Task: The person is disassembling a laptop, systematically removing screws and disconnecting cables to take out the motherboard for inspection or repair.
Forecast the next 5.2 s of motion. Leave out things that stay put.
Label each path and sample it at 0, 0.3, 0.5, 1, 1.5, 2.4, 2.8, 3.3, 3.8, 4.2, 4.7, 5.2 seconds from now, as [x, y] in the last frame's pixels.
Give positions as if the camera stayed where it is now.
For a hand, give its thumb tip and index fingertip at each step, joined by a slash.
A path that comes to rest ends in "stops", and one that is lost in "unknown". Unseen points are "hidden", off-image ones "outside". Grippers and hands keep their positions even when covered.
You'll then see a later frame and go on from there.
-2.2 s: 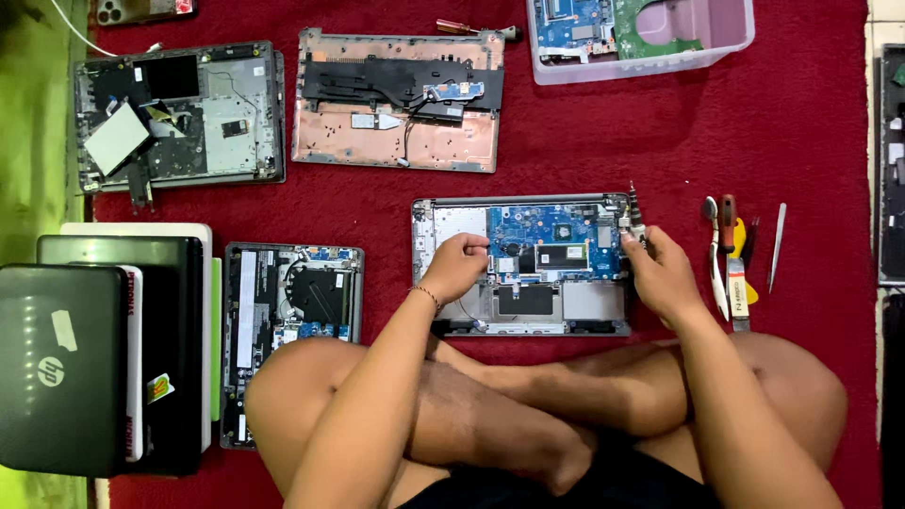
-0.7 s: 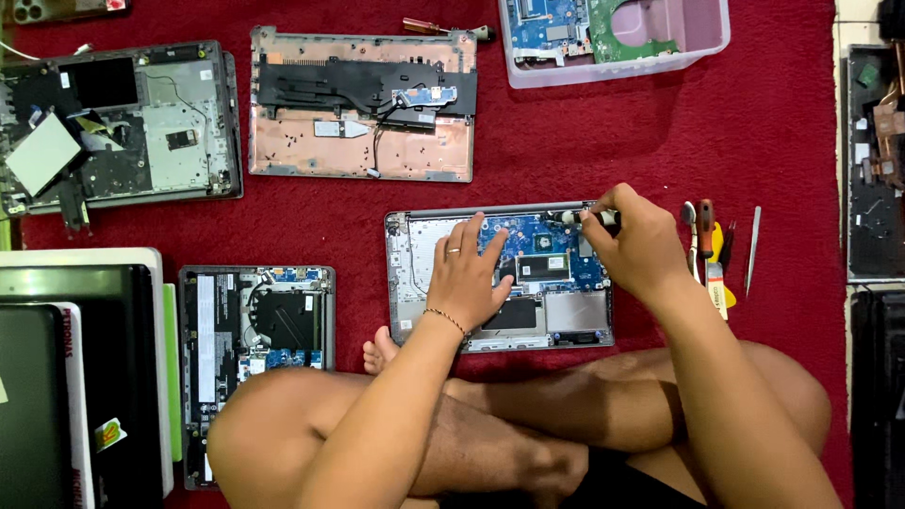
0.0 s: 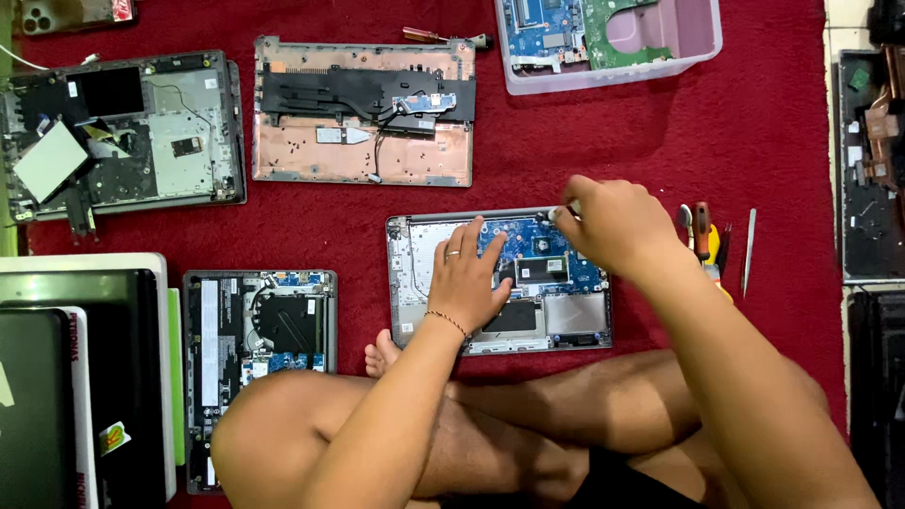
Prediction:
black and silver precision screwdriver: [570, 211] [556, 210] [553, 212] [554, 215] [553, 216] [572, 213] [613, 223] [599, 222] [617, 246] [668, 254] [654, 249] [643, 242]
left hand: [507, 281]/[500, 237] [505, 282]/[501, 237] [503, 284]/[498, 239] [501, 278]/[498, 242] [498, 275]/[495, 242] [495, 273]/[488, 258] [497, 244]/[500, 235] [498, 256]/[503, 238] [518, 254]/[523, 247] [505, 256]/[504, 250] [497, 253]/[497, 249] [498, 253]/[498, 249]
right hand: [560, 211]/[566, 198] [557, 209]/[575, 203] [566, 216]/[553, 208] [566, 215]/[583, 202] [560, 212]/[554, 190] [566, 222]/[574, 194] [605, 232]/[611, 217] [592, 225]/[599, 216] [609, 246]/[612, 236] [668, 261]/[683, 248] [653, 255]/[666, 245] [639, 248]/[648, 236]

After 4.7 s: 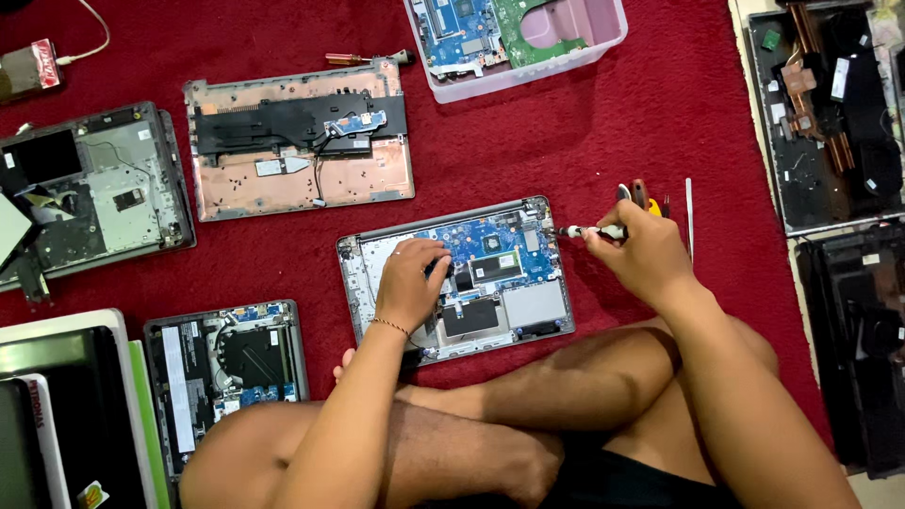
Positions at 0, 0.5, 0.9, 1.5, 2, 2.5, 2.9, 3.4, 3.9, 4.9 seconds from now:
black and silver precision screwdriver: [594, 232] [581, 227] [562, 223] [558, 224] [558, 223] [561, 222] [566, 219] [572, 219] [588, 224] [560, 275]
left hand: [447, 259]/[448, 255] [448, 258]/[448, 254] [449, 260]/[449, 257] [448, 260]/[449, 255] [447, 256]/[450, 253] [447, 256]/[450, 252] [447, 256]/[450, 252] [444, 255]/[449, 250] [451, 257]/[451, 253] [482, 277]/[485, 257]
right hand: [593, 239]/[604, 227] [578, 234]/[584, 221] [572, 231]/[563, 218] [585, 226]/[591, 218] [569, 218]/[570, 185] [571, 219]/[573, 190] [579, 231]/[566, 189] [581, 234]/[575, 200] [591, 239]/[589, 206] [576, 281]/[581, 264]

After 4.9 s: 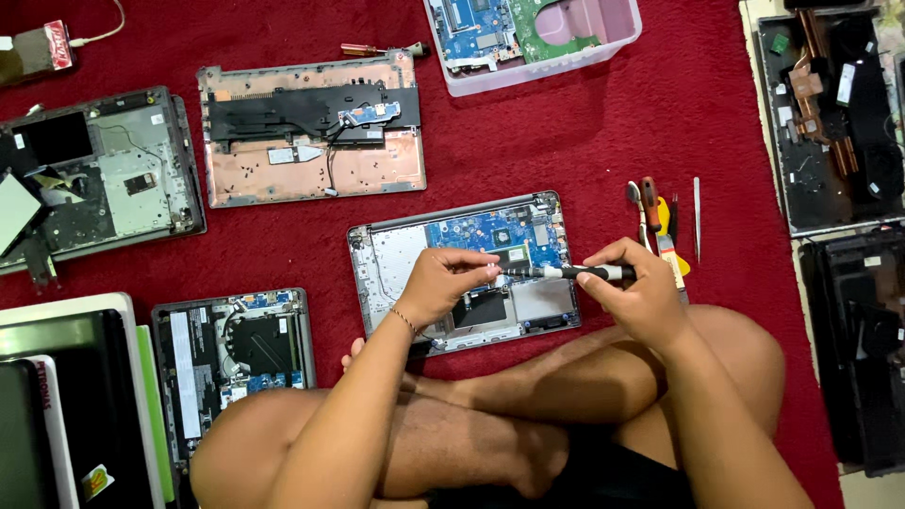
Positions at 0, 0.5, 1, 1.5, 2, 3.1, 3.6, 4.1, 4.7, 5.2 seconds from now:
black and silver precision screwdriver: [570, 271] [604, 205] [599, 198] [613, 174] [588, 218] [586, 219] [584, 229] stops
left hand: [494, 272]/[496, 252] [375, 200]/[373, 199] [367, 172]/[363, 169] [369, 184]/[374, 187] [413, 292]/[418, 278] [437, 273]/[433, 263] [435, 265]/[432, 263] [442, 265]/[432, 253] [402, 277]/[378, 264] [386, 316]/[369, 320]
right hand: [586, 277]/[591, 261] [619, 208]/[626, 208] [616, 205]/[626, 205] [630, 196]/[636, 192] [573, 228]/[584, 235] [572, 233]/[581, 232] [579, 242]/[589, 233] [568, 251]/[571, 238] [575, 291]/[578, 291] [574, 288]/[579, 293]

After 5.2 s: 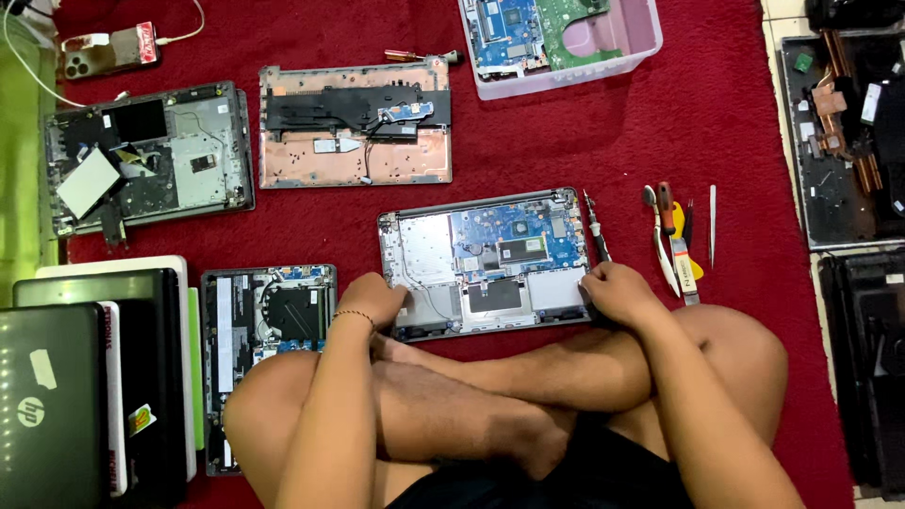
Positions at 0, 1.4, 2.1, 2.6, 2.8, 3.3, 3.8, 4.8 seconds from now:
black and silver precision screwdriver: [597, 233] [597, 233] [597, 233] [597, 233] [597, 233] [597, 233] [597, 233] [626, 176]
left hand: [405, 292]/[390, 297] [393, 281]/[383, 270] [455, 277]/[446, 222] [456, 281]/[446, 225] [456, 279]/[445, 224] [454, 270]/[447, 232] [465, 262]/[453, 241] [469, 251]/[459, 227]
right hand: [584, 281]/[590, 289] [586, 283]/[590, 273] [576, 205]/[570, 184] [575, 188]/[567, 172] [572, 182]/[569, 169] [590, 242]/[597, 251] [576, 243]/[579, 223] [631, 182]/[635, 177]

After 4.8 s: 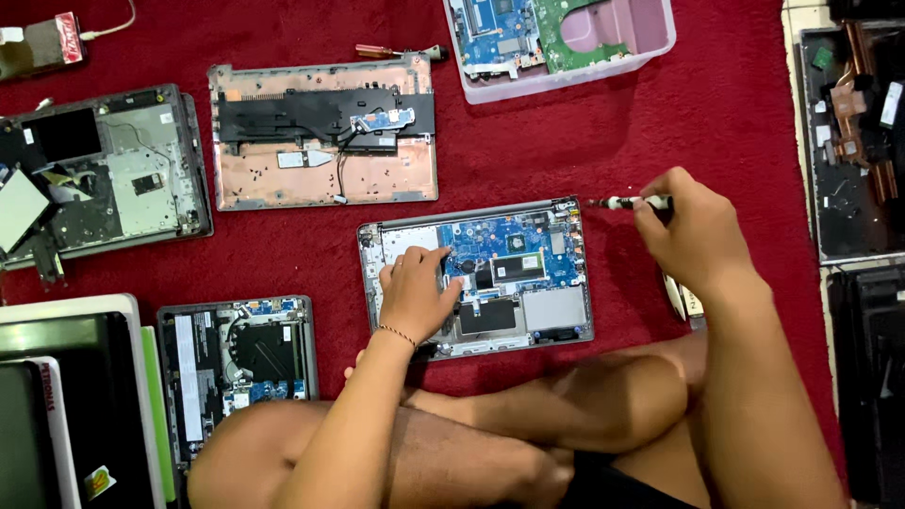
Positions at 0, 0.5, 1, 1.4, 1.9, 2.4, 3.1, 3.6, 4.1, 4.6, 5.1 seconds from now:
black and silver precision screwdriver: [636, 204] [626, 206] [602, 198] [598, 206] [602, 203] [600, 204] [618, 207] [609, 243] [599, 241] [614, 230] [600, 245]
left hand: [459, 280]/[447, 251] [458, 283]/[446, 254] [461, 284]/[445, 253] [458, 284]/[444, 254] [457, 285]/[444, 254] [457, 287]/[444, 255] [457, 284]/[446, 255] [471, 267]/[478, 252] [449, 251]/[456, 252] [377, 192]/[373, 189] [380, 214]/[375, 210]
right hand: [641, 210]/[646, 203] [629, 212]/[638, 202] [601, 196]/[621, 195] [607, 203]/[631, 201] [611, 193]/[622, 172] [607, 203]/[611, 168] [616, 211]/[631, 196] [618, 233]/[624, 234] [613, 247]/[615, 244] [618, 237]/[625, 228] [622, 254]/[632, 241]

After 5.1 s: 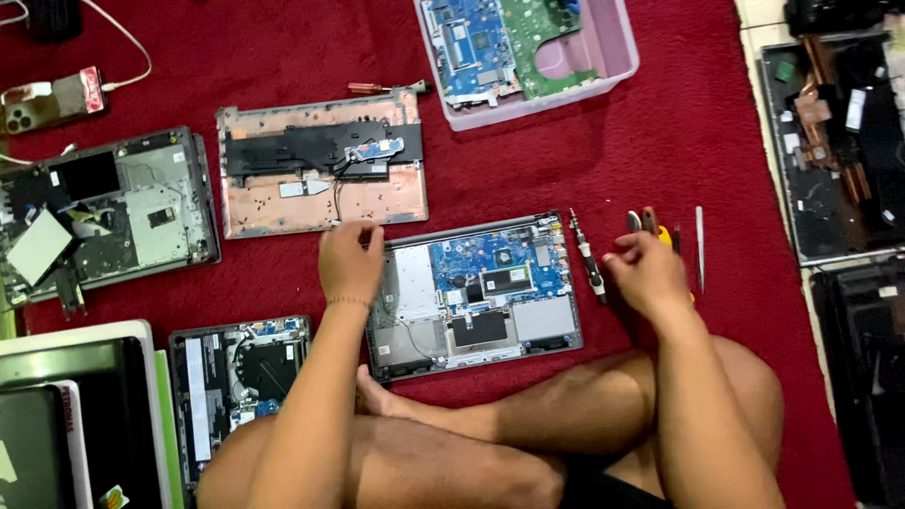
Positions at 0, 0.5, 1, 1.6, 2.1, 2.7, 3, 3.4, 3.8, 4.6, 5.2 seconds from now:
metal tweezers: [700, 247] [700, 247] [710, 237] [678, 270] [489, 311] [496, 293] [489, 299] [486, 296] [515, 268] [533, 277] [514, 310]
left hand: [376, 234]/[371, 230] [550, 314]/[544, 316] [661, 306]/[679, 265] [527, 361]/[526, 336] [451, 330]/[452, 320] [432, 317]/[433, 321] [446, 314]/[444, 315] [468, 314]/[463, 315] [479, 304]/[474, 310] [461, 299]/[460, 302] [474, 351]/[463, 318]
right hand: [608, 263]/[617, 249] [727, 252]/[732, 238] [694, 257]/[702, 244] [658, 277]/[666, 257] [494, 319]/[490, 309] [501, 301]/[494, 285] [498, 305]/[494, 293] [493, 306]/[492, 297] [511, 280]/[512, 271] [521, 277]/[524, 264] [512, 312]/[515, 310]

